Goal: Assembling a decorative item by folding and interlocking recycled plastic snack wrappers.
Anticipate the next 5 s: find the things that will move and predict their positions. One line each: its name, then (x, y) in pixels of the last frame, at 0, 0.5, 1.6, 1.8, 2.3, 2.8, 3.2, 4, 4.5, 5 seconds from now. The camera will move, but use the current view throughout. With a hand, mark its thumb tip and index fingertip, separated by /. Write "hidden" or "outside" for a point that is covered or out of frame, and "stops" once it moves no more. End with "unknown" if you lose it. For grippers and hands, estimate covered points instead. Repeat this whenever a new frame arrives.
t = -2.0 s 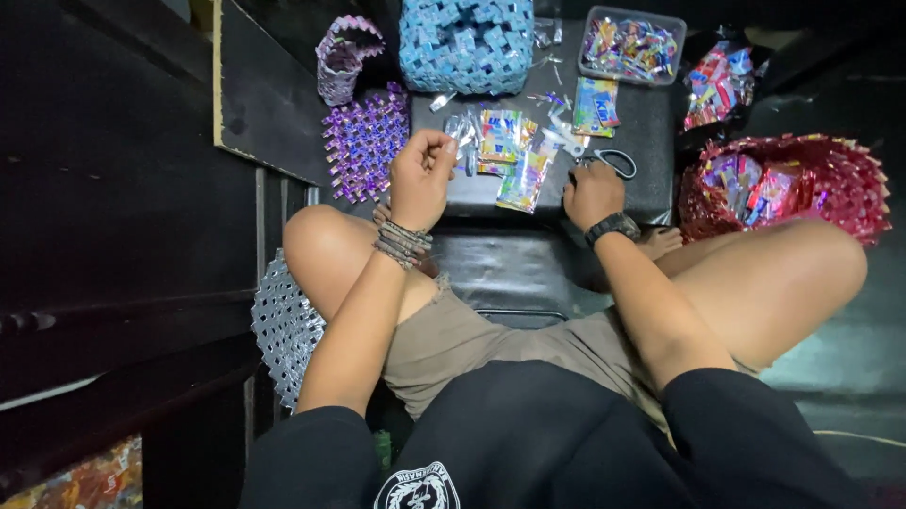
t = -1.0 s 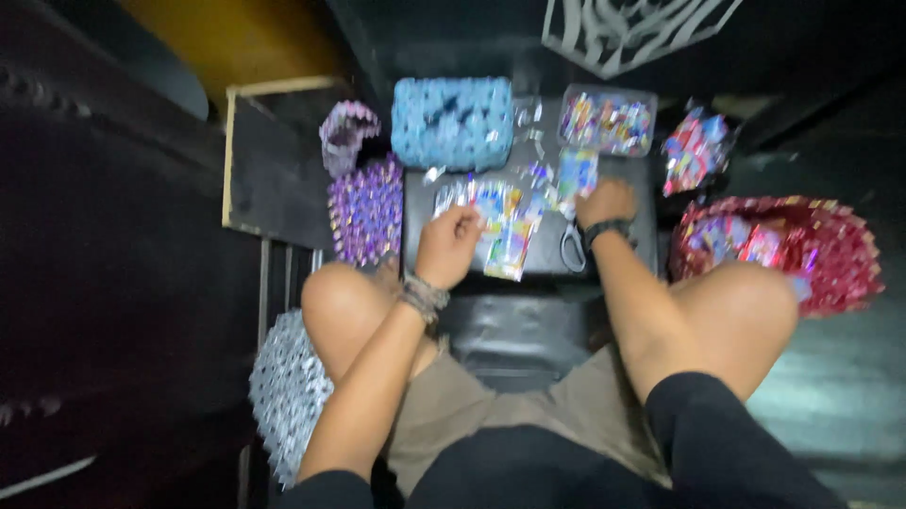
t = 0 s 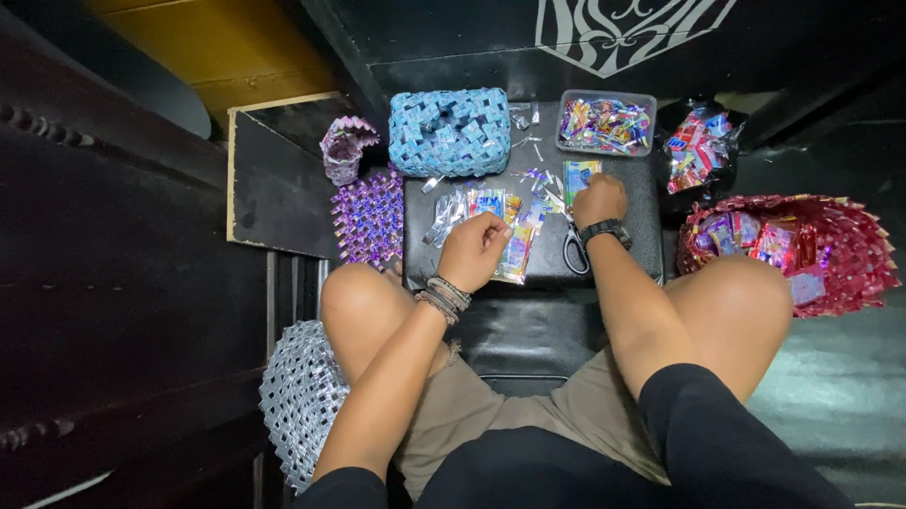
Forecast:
pink and blue snack wrapper: (582, 181) (566, 182) (515, 206) (519, 204) (518, 213) (518, 209) (511, 209) (512, 198) (521, 198) (536, 196)
left hand: (506, 236)/(504, 236) (531, 216)/(526, 202) (505, 210)/(513, 215) (511, 209)/(513, 214) (510, 208)/(514, 212) (510, 203)/(510, 206) (506, 201)/(506, 204) (495, 198)/(492, 191) (517, 216)/(516, 218) (521, 223)/(526, 203)
right hand: (591, 187)/(592, 184) (575, 188)/(574, 189) (517, 203)/(521, 183) (519, 202)/(521, 188) (524, 201)/(531, 225) (518, 206)/(533, 204) (518, 211)/(527, 205) (521, 205)/(520, 202) (526, 205)/(524, 207) (541, 191)/(536, 193)

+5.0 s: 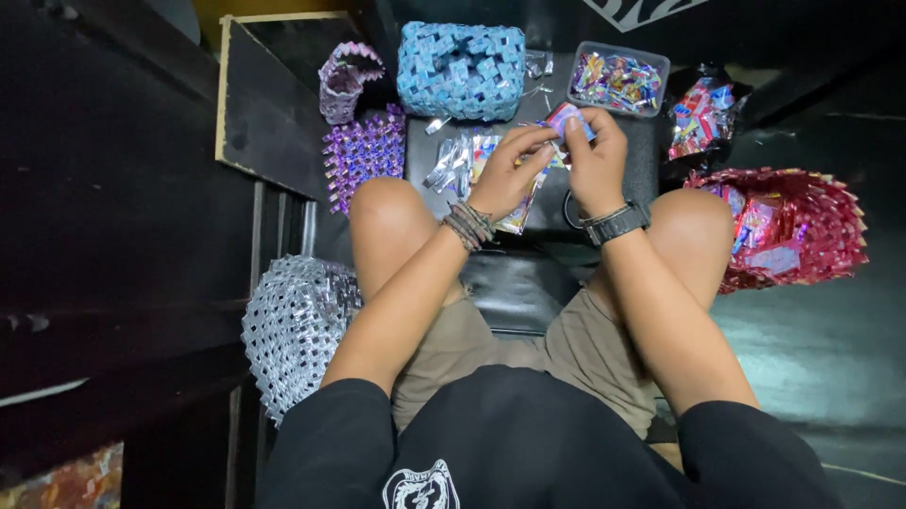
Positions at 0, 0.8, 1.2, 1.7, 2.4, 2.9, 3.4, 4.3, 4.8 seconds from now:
black-handled scissors: (572, 204) (572, 204) (572, 204) (582, 173) (580, 153) (610, 159) (587, 165) stops
pink and blue snack wrapper: (568, 124) (531, 128) (504, 115) (508, 116) (543, 142) (521, 133) (520, 149) stops
left hand: (550, 151)/(557, 131) (533, 135)/(545, 104) (510, 117)/(526, 100) (510, 131)/(531, 111) (541, 154)/(563, 143) (519, 152)/(544, 139) (517, 163)/(520, 185) (509, 171)/(530, 175) (511, 168)/(522, 184)
right hand: (573, 120)/(566, 123) (537, 148)/(534, 148) (545, 136)/(535, 129) (584, 185)/(599, 168) (579, 169)/(591, 148) (611, 189)/(604, 146) (589, 196)/(576, 154) stops

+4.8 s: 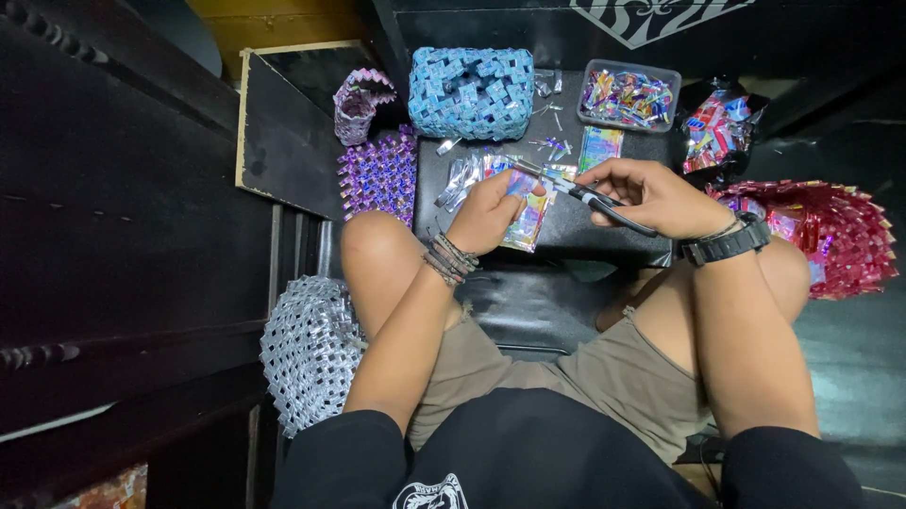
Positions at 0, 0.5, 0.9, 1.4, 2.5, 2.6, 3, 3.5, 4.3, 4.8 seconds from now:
black-handled scissors: (582, 194) (583, 195) (583, 197) (584, 198) (589, 177) (577, 184) (568, 188) (573, 213) stops
pink and blue snack wrapper: (521, 184) (521, 184) (523, 185) (525, 186) (506, 157) (507, 157) (509, 161) (518, 160) (553, 157) (554, 169)
left hand: (513, 197)/(524, 213) (512, 200)/(535, 203) (514, 199)/(533, 206) (516, 202)/(531, 212) (517, 177)/(529, 142) (522, 174)/(528, 139) (526, 173)/(530, 148) (529, 173)/(527, 139) (544, 184)/(546, 179) (544, 183)/(546, 148)
right hand: (592, 220)/(582, 187) (592, 219)/(580, 186) (592, 221)/(581, 186) (590, 221)/(578, 187) (588, 199)/(604, 165) (574, 199)/(593, 169) (568, 211)/(583, 180) (553, 163)/(546, 149) (564, 176)/(561, 172) (573, 187)/(561, 186)

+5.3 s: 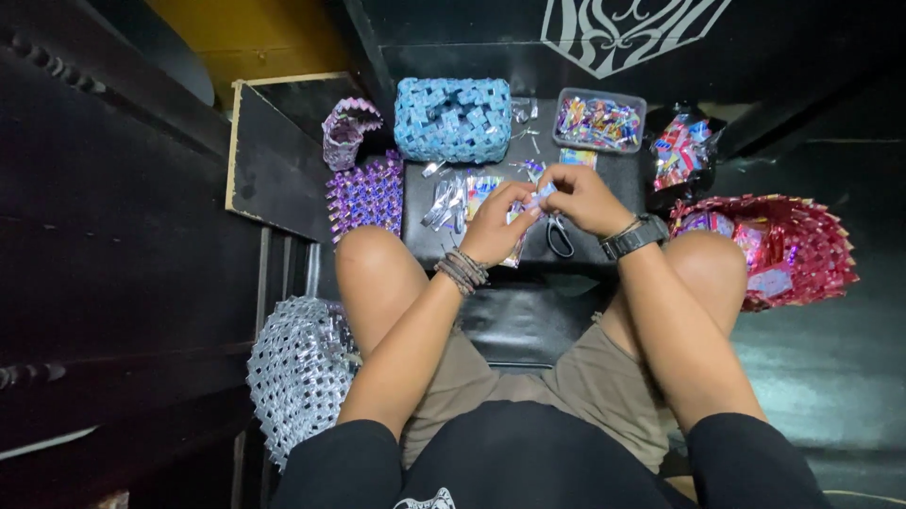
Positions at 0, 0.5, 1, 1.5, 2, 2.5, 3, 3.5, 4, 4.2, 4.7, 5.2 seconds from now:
black-handled scissors: (556, 229) (556, 229) (556, 229) (556, 229) (558, 209) (555, 213) (569, 187) (592, 192) (573, 196) stops
pink and blue snack wrapper: (539, 197) (506, 172) (514, 176) (505, 179) (495, 180) (500, 187) (509, 185) (510, 175) (510, 186) stops
left hand: (538, 212)/(530, 207) (507, 188)/(504, 192) (505, 178)/(517, 167) (508, 172)/(520, 187) (496, 186)/(504, 181) (503, 193)/(512, 189) (509, 194)/(519, 185) (506, 182)/(517, 176) (506, 195)/(505, 204) stops
right hand: (548, 203)/(539, 195) (510, 202)/(511, 187) (525, 196)/(521, 196) (541, 202)/(522, 191) (570, 232)/(581, 217) (577, 226)/(580, 212) (592, 210)/(585, 176) (577, 220)/(569, 181) (569, 224)/(561, 187) (571, 225)/(562, 189) (577, 228)/(566, 196) (578, 229)/(566, 196)

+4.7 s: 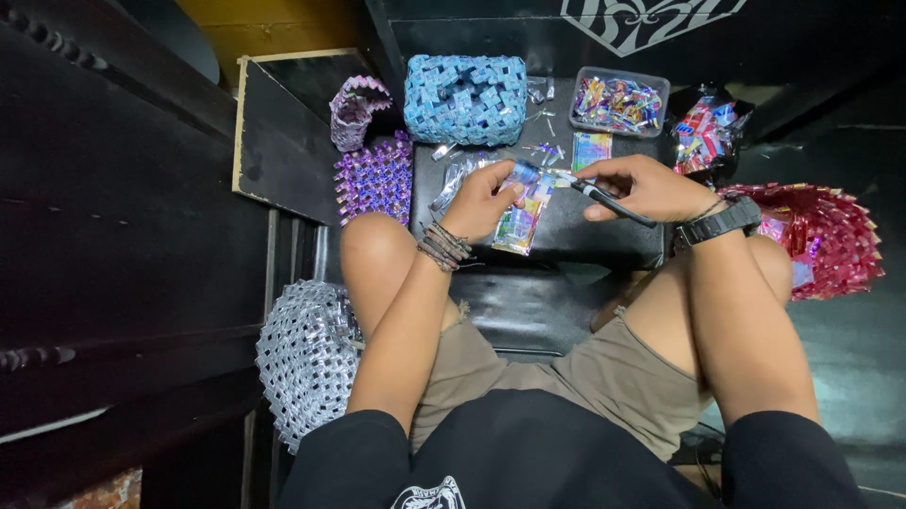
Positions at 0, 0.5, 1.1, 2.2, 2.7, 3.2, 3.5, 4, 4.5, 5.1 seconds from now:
black-handled scissors: (587, 189) (588, 190) (585, 190) (595, 184) (577, 192) (560, 187) (575, 195) stops
pink and blue snack wrapper: (522, 180) (523, 180) (524, 181) (524, 175) (512, 141) (516, 136) (537, 97) (545, 123) (549, 129) (542, 141)
left hand: (519, 185)/(524, 192) (519, 188)/(521, 195) (520, 186)/(525, 190) (517, 185)/(526, 187) (513, 160)/(513, 135) (530, 156)/(502, 131) (553, 138)/(519, 91) (566, 177)/(540, 123) (560, 170)/(557, 137) (528, 147)/(535, 121)
right hand: (590, 217)/(580, 184) (591, 219)/(580, 184) (587, 220)/(578, 182) (600, 206)/(592, 179) (586, 209)/(596, 169) (564, 205)/(573, 185) (563, 153)/(565, 124) (542, 144)/(561, 118) (564, 133)/(563, 135) (560, 138)/(558, 145)

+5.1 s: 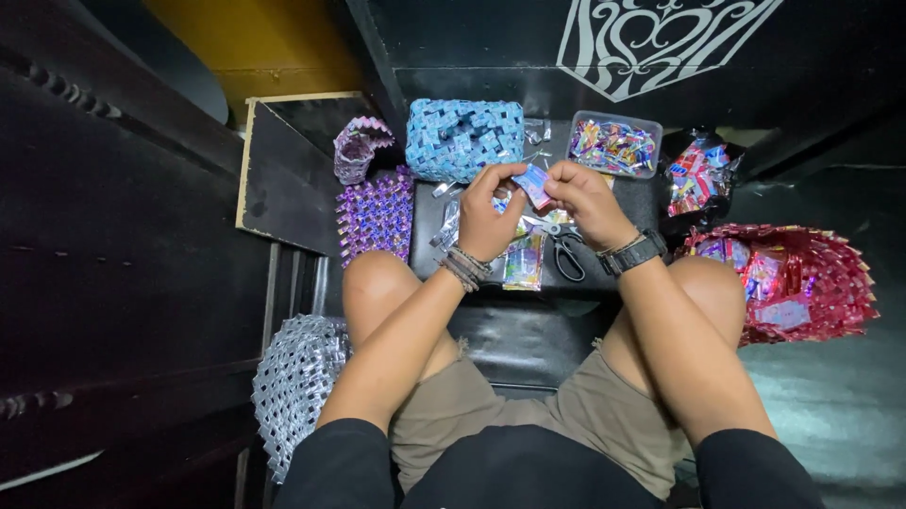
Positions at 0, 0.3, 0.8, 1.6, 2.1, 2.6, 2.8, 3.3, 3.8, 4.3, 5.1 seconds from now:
left hand: (519, 191)/(525, 168) (499, 188)/(510, 162) (515, 184)/(520, 176) (529, 180)/(530, 195) (514, 172)/(521, 190) (519, 175)/(530, 182) (515, 181)/(520, 188) (519, 182)/(516, 199) (519, 186)/(530, 185) (523, 198)/(530, 203) (518, 198)/(526, 204)
right hand: (550, 182)/(548, 188) (530, 192)/(528, 202) (532, 185)/(539, 162) (553, 182)/(547, 168) (539, 187)/(537, 180) (552, 177)/(544, 182) (539, 182)/(536, 181) (533, 203)/(529, 199) (545, 188)/(542, 192) (547, 195)/(544, 193) (544, 206)/(542, 214)

